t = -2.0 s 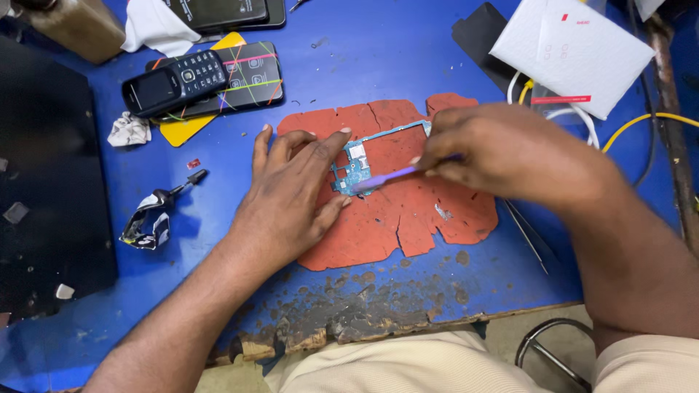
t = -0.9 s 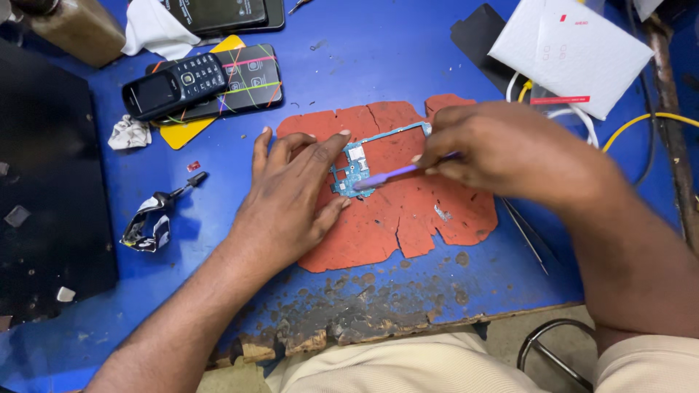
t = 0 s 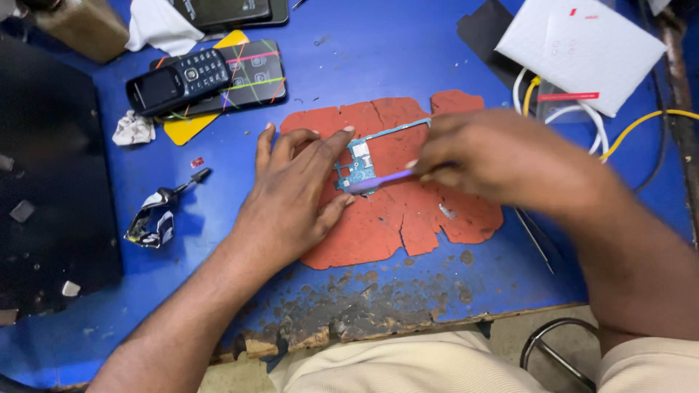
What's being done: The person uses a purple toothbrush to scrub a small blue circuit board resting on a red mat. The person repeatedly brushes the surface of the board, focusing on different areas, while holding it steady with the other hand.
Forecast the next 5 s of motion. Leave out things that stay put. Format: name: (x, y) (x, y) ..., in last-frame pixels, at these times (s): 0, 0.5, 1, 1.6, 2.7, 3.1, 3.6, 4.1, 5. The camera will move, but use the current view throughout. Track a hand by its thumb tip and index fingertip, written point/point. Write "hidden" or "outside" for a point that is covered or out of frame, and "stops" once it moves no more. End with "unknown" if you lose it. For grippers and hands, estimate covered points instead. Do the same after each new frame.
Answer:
purple toothbrush: (394, 177) (386, 173) (389, 172) (375, 181) (389, 161) (398, 154) (376, 165) (395, 157) (383, 164)
right hand: (436, 184)/(418, 173) (424, 183)/(409, 169) (431, 183)/(415, 170) (419, 189)/(410, 180) (427, 171)/(414, 161) (428, 164)/(415, 153) (418, 175)/(404, 161) (433, 168)/(421, 158) (429, 172)/(414, 160)

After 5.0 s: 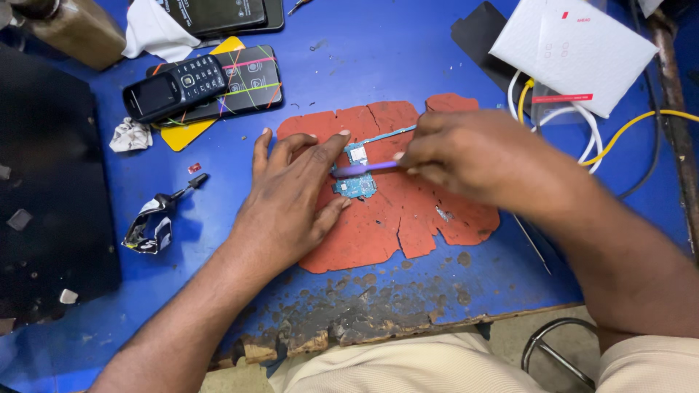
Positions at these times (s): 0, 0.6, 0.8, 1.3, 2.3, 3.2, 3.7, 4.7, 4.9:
purple toothbrush: (379, 166) (375, 170) (399, 157) (374, 168) (372, 167) (368, 171) (368, 171) (395, 162) (377, 170)
right hand: (424, 173)/(410, 161) (423, 175)/(407, 162) (434, 170)/(421, 159) (418, 177)/(405, 164) (415, 171)/(398, 160) (412, 184)/(401, 175) (408, 184)/(399, 173) (438, 167)/(420, 155) (418, 176)/(400, 165)

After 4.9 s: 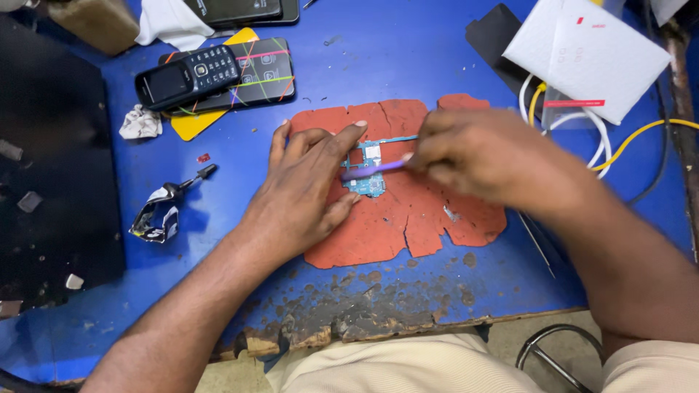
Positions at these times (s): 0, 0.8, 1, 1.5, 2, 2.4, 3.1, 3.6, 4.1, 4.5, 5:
purple toothbrush: (388, 166) (387, 179) (399, 170) (383, 181) (409, 168) (403, 168) (396, 172) (390, 173) (401, 169) (385, 175) (403, 171)
right hand: (429, 173)/(411, 162) (431, 185)/(420, 174) (434, 184)/(416, 172) (430, 185)/(418, 176) (443, 178)/(428, 167) (443, 179)/(426, 167) (436, 184)/(419, 172) (434, 185)/(417, 173) (439, 184)/(424, 172) (429, 181)/(411, 171) (442, 185)/(422, 173)

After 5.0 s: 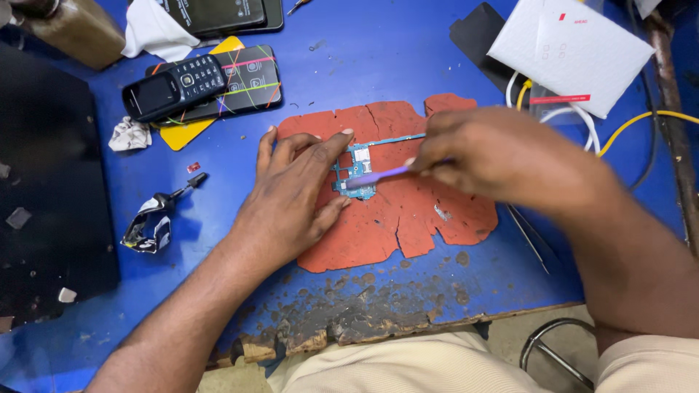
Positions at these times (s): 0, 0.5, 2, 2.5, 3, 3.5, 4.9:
purple toothbrush: (392, 172) (380, 177) (379, 177) (396, 168) (387, 173) stops

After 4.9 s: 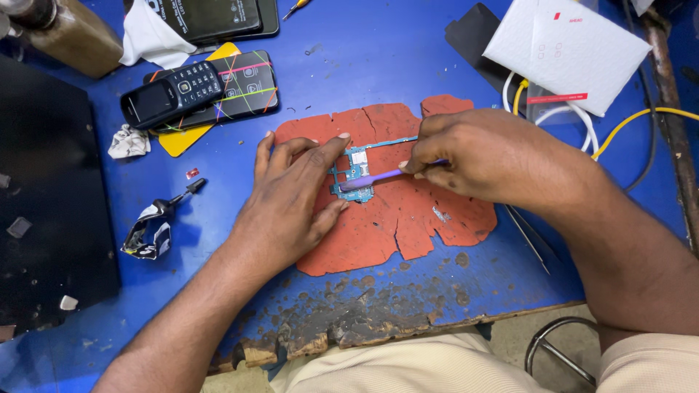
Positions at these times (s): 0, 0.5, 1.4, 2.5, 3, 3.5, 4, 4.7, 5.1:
purple toothbrush: (386, 175) (392, 172) (381, 174) (377, 184) (400, 178) (392, 179) (386, 184) (399, 175) (402, 173)
right hand: (427, 186)/(414, 172) (438, 180)/(423, 168) (420, 183)/(400, 171) (428, 186)/(407, 177) (442, 188)/(420, 176) (436, 186)/(418, 172) (430, 192)/(408, 179) (439, 186)/(423, 173) (435, 186)/(417, 173)

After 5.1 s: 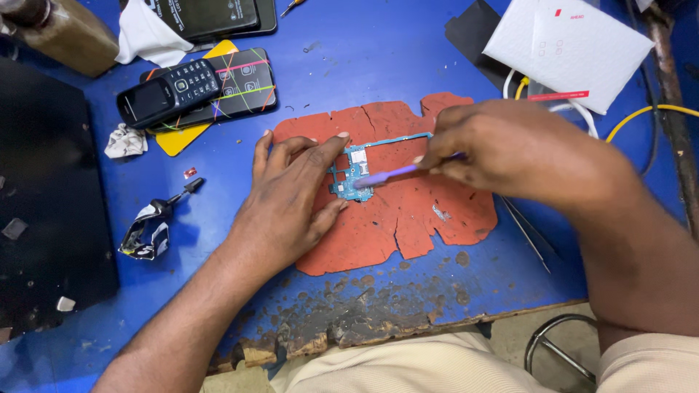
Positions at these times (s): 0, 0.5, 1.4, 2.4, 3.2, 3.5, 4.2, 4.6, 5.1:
purple toothbrush: (401, 170) (386, 178) (389, 179) (385, 181) (386, 181) (387, 181) (381, 184) (390, 180) (389, 180)
right hand: (434, 184)/(416, 171) (429, 186)/(411, 173) (439, 185)/(421, 172) (432, 188)/(411, 175) (430, 190)/(407, 177) (434, 188)/(414, 174) (425, 191)/(402, 177) (436, 188)/(418, 175) (433, 186)/(415, 174)

